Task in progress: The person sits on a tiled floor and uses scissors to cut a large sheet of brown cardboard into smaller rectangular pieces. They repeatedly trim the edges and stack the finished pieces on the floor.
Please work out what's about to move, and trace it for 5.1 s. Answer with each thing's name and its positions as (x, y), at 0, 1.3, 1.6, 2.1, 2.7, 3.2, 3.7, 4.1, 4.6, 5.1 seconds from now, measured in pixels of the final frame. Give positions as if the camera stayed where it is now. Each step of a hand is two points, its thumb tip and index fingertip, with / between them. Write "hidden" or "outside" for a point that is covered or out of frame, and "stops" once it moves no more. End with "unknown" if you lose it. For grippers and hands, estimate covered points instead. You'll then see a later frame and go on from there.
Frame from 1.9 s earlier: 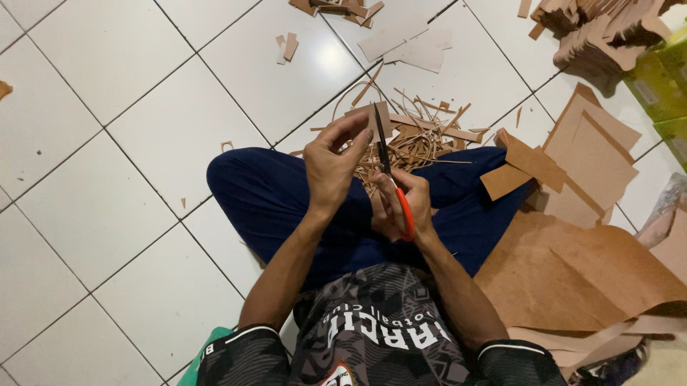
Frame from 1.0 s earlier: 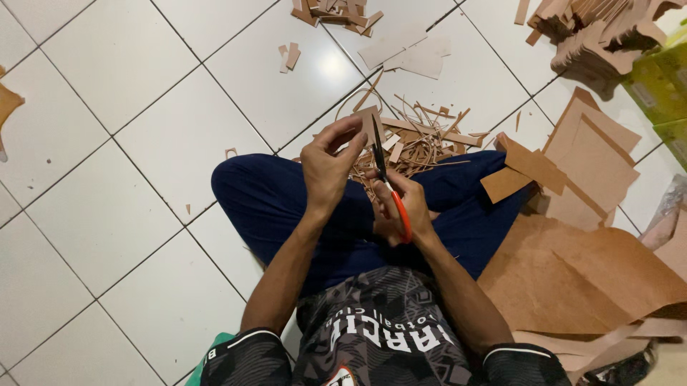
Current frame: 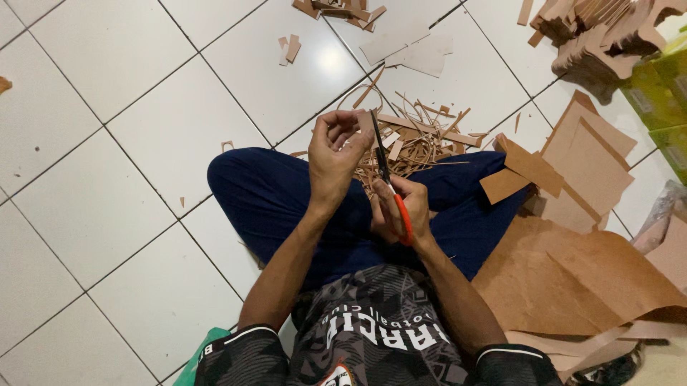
orange-handled scissors: (389, 182) (421, 173) (420, 172) (421, 170) (420, 170) (419, 172) (414, 171) (413, 170) (417, 167) (408, 190)
small tan cardboard piece: (364, 124) (350, 134) (300, 64) (300, 71) stops
rectangular tan cardboard card: (425, 57) (425, 57) (425, 57) (425, 57) (425, 57) (425, 57) (425, 57) (431, 61) (389, 96) (358, 131)
short tan cardboard strip: (395, 150) (395, 150) (395, 150) (394, 141) (367, 115) (309, 58) stops
left hand: (368, 132)/(357, 118) (357, 129)/(349, 123) (309, 78)/(275, 58) (400, 143)/(386, 129) (362, 107)/(359, 107) (358, 71)/(349, 52) (418, 77)/(430, 42) (421, 55)/(422, 51) (389, 100)/(393, 84) (364, 135)/(365, 131)
right hand: (375, 181)/(379, 200) (414, 168)/(403, 175) (413, 167)/(403, 175) (420, 165)/(403, 173) (417, 165)/(401, 172) (413, 168)/(399, 173) (405, 170)/(393, 176) (404, 168)/(392, 173) (410, 163)/(397, 170) (398, 189)/(388, 187)

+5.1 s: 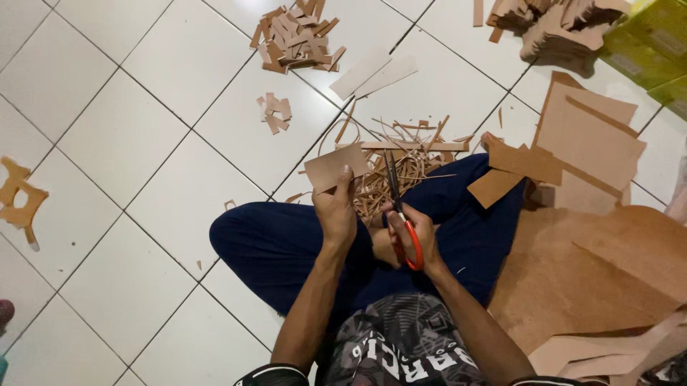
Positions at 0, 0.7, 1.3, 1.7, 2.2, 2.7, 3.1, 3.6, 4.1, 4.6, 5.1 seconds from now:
rectangular tan cardboard card: (336, 167) (345, 171) (347, 171) (349, 172) (346, 159) (356, 169) (342, 173) stops
left hand: (344, 169)/(345, 165) (355, 171)/(358, 177) (358, 171)/(361, 182) (360, 173)/(363, 175) (354, 170)/(347, 162) (357, 173)/(351, 167) (340, 175)/(340, 174) (345, 178)/(341, 169) stops
right hand: (390, 212)/(382, 212) (381, 214)/(376, 201) (382, 213)/(378, 207) (385, 212)/(389, 226) (387, 207)/(391, 209) (399, 223)/(413, 217) (423, 203)/(405, 238) (405, 205)/(385, 241) (406, 202)/(379, 239) (402, 201)/(378, 235) (400, 201)/(378, 235)

